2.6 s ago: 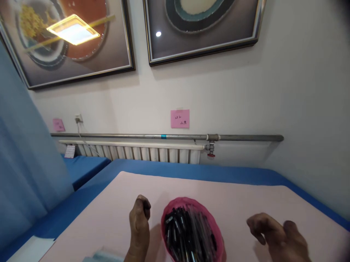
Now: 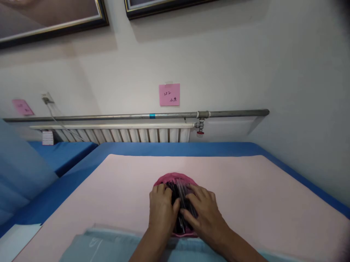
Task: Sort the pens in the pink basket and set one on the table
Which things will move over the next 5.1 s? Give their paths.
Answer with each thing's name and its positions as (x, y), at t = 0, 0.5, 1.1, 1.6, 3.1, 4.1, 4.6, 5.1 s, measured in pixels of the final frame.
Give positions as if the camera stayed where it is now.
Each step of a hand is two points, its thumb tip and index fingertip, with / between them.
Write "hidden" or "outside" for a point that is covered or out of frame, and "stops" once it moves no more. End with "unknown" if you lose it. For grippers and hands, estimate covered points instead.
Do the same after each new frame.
clear pen barrel: hidden hidden (180, 188) (173, 194) (175, 199) (176, 194) stops
thin pen ink refill: hidden hidden (165, 187) (146, 179) stops
left hand: (176, 197)/(174, 195) (175, 197)/(173, 197) (168, 186)/(169, 191) (146, 175)/(144, 178) (153, 177)/(149, 179) stops
right hand: (185, 209)/(185, 203) (187, 206)/(185, 203) (190, 197)/(189, 202) (186, 201)/(186, 205) (187, 201)/(185, 206) (189, 198)/(186, 203) stops

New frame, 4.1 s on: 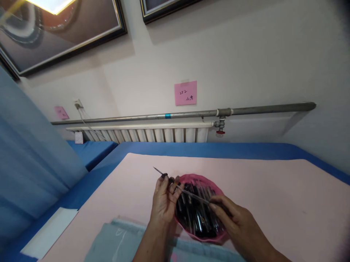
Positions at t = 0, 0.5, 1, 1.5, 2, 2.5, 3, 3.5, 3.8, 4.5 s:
clear pen barrel: (197, 197) (197, 197) (197, 197) (198, 196) (197, 196) (199, 193) (182, 190) (191, 196) (207, 214) (209, 218)
thin pen ink refill: (167, 178) (168, 179) (167, 178) (167, 178) (170, 179) (178, 175) (172, 170) (183, 173) (206, 188) (206, 192)
black pen grip tip: hidden hidden hidden hidden hidden hidden hidden (211, 209) (216, 201) (215, 204)
left hand: (168, 176)/(165, 179) (169, 177)/(165, 179) (169, 177)/(165, 179) (169, 177)/(165, 179) (174, 177)/(171, 180) (202, 194)/(202, 194) (181, 181)/(181, 181) (190, 187)/(192, 185) (210, 203)/(211, 207) (214, 206)/(210, 206)
right hand: (212, 203)/(209, 208) (212, 203)/(208, 206) (213, 202)/(210, 207) (212, 202)/(210, 206) (211, 204)/(209, 207) (212, 199)/(209, 203) (213, 229)/(214, 240) (217, 208)/(214, 209) (225, 202)/(222, 201) (220, 206)/(216, 196)

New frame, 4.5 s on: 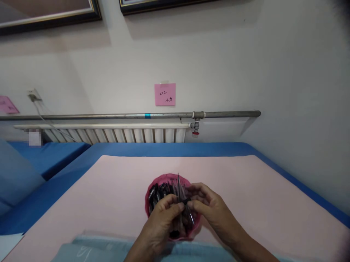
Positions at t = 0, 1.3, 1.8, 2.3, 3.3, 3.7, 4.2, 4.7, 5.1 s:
clear pen barrel: (180, 215) (189, 217) (187, 217) (186, 216) (166, 199) (166, 193) stops
thin pen ink refill: (179, 191) (192, 200) hidden hidden hidden hidden hidden hidden hidden
black pen grip tip: (186, 202) (196, 187) (191, 189) (190, 192) (164, 174) (161, 172) (156, 171) stops
small black pen end plug: hidden hidden hidden hidden hidden (193, 194) (192, 201) (193, 206) (193, 203)
left hand: (186, 203)/(183, 204) (194, 213)/(195, 222) (193, 209)/(196, 218) (191, 209)/(193, 217) (170, 191)/(170, 192) (168, 190)/(168, 189) (165, 188)/(164, 186) stops
right hand: (191, 203)/(188, 194) (196, 186)/(193, 177) (190, 191)/(190, 182) (188, 194)/(187, 185) (197, 204)/(191, 205) (196, 191)/(193, 191) (197, 198)/(189, 197) (195, 209)/(192, 210) (199, 206)/(191, 203)

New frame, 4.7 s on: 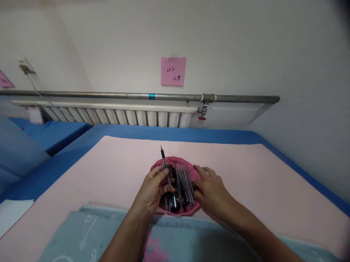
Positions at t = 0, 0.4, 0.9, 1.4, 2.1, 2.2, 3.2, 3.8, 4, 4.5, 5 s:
clear pen barrel: (167, 173) (168, 174) (172, 172) (172, 172) (172, 172) (172, 172) (172, 173) (172, 175) (177, 176) (206, 162) (204, 162)
black pen grip tip: (162, 154) (163, 153) (165, 154) (157, 163) (157, 164) (157, 164) (158, 164) (160, 163) (168, 164) (207, 148) (205, 149)
small black pen end plug: (195, 187) (196, 185) (194, 180) (188, 180) (187, 182) (188, 182) (187, 183) hidden hidden hidden hidden
left hand: (171, 170)/(169, 169) (171, 169)/(169, 169) (176, 173)/(176, 171) (176, 171)/(173, 169) (179, 173)/(176, 171) (179, 174)/(176, 172) (180, 173)/(178, 173) (182, 176)/(180, 175) (185, 179)/(184, 178) (148, 161)/(149, 162) (161, 195)/(162, 196)
right hand: (197, 190)/(194, 190) (201, 188)/(193, 184) (198, 178)/(198, 179) (192, 182)/(189, 182) (192, 183)/(187, 183) (192, 183)/(187, 179) (191, 188)/(184, 182) (189, 188)/(187, 190) (186, 189)/(183, 189) (201, 170)/(203, 172) (201, 172)/(202, 173)

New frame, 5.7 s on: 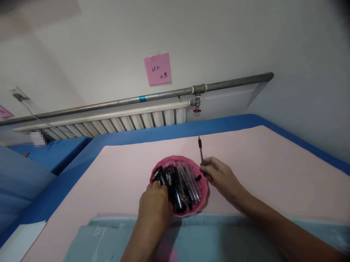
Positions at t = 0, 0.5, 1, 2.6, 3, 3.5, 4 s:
clear pen barrel: (201, 155) (201, 156) (201, 156) (197, 155) (183, 174) stops
black pen grip tip: (200, 143) (199, 143) (198, 144) (194, 145) (172, 174) stops
left hand: (166, 200)/(166, 195) (159, 197)/(164, 195) (156, 192)/(161, 194) (155, 191)/(160, 190) (161, 177)/(158, 178) stops
right hand: (201, 166)/(202, 167) (201, 166)/(202, 167) (201, 166)/(201, 167) (199, 168)/(199, 169) (195, 176)/(186, 175) (195, 176)/(187, 175) (196, 175)/(189, 177)

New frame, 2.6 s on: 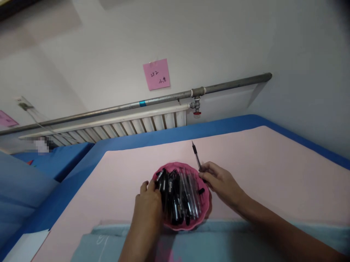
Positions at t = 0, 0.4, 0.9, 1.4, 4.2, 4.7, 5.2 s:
clear pen barrel: (197, 159) (184, 179) (182, 181) (183, 180) (186, 193) stops
black pen grip tip: (194, 148) (173, 179) (171, 181) stops
left hand: (156, 197)/(162, 196) (162, 183)/(159, 184) (160, 185)/(158, 182) (160, 184)/(159, 184) (168, 175)/(166, 177) (167, 175)/(165, 177) (166, 174)/(163, 177)
right hand: (200, 172)/(200, 173) (196, 181)/(188, 180) (197, 181)/(189, 180) (197, 180)/(191, 182) unknown

